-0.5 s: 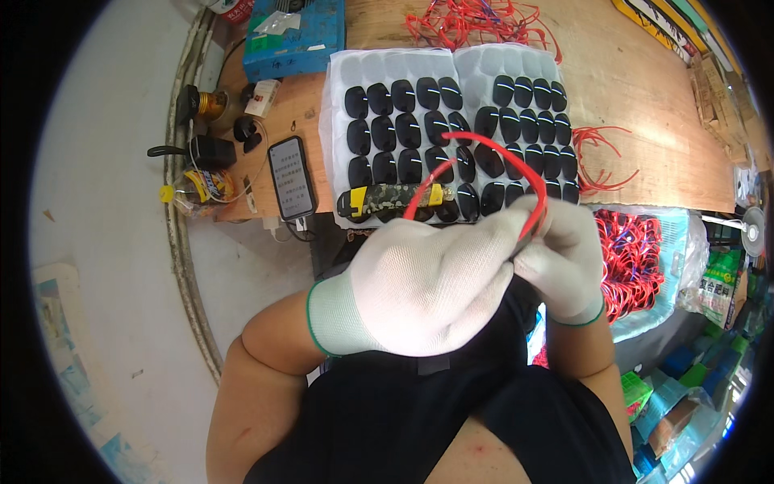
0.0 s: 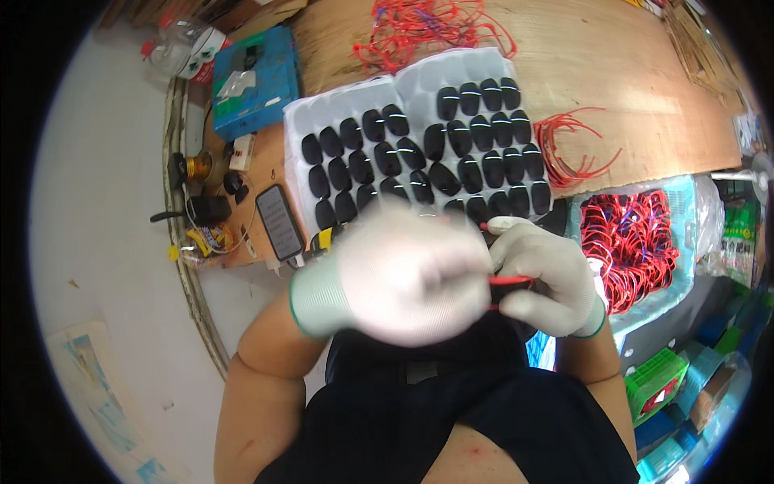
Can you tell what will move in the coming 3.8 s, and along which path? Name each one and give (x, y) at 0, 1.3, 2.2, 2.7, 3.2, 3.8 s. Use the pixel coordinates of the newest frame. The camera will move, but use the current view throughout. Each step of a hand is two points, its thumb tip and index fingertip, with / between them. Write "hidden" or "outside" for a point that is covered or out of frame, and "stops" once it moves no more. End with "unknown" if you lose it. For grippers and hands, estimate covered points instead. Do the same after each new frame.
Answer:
red sunglasses frame: (508, 282) (456, 200) (439, 221) (442, 223) (451, 217) (434, 231)
black sunglass lens: (395, 120) (442, 215) (444, 255) (445, 248) (461, 245) (438, 259)
left hand: (461, 258)/(471, 241) (447, 223)/(415, 199) (414, 242)/(448, 241) (424, 226)/(445, 235) (438, 257)/(453, 254) (423, 287)/(432, 275)
right hand: (501, 304)/(502, 283) (451, 270)/(444, 228) (471, 276)/(441, 276) (466, 271)/(458, 268) (465, 272)/(461, 251) (449, 294)/(445, 277)

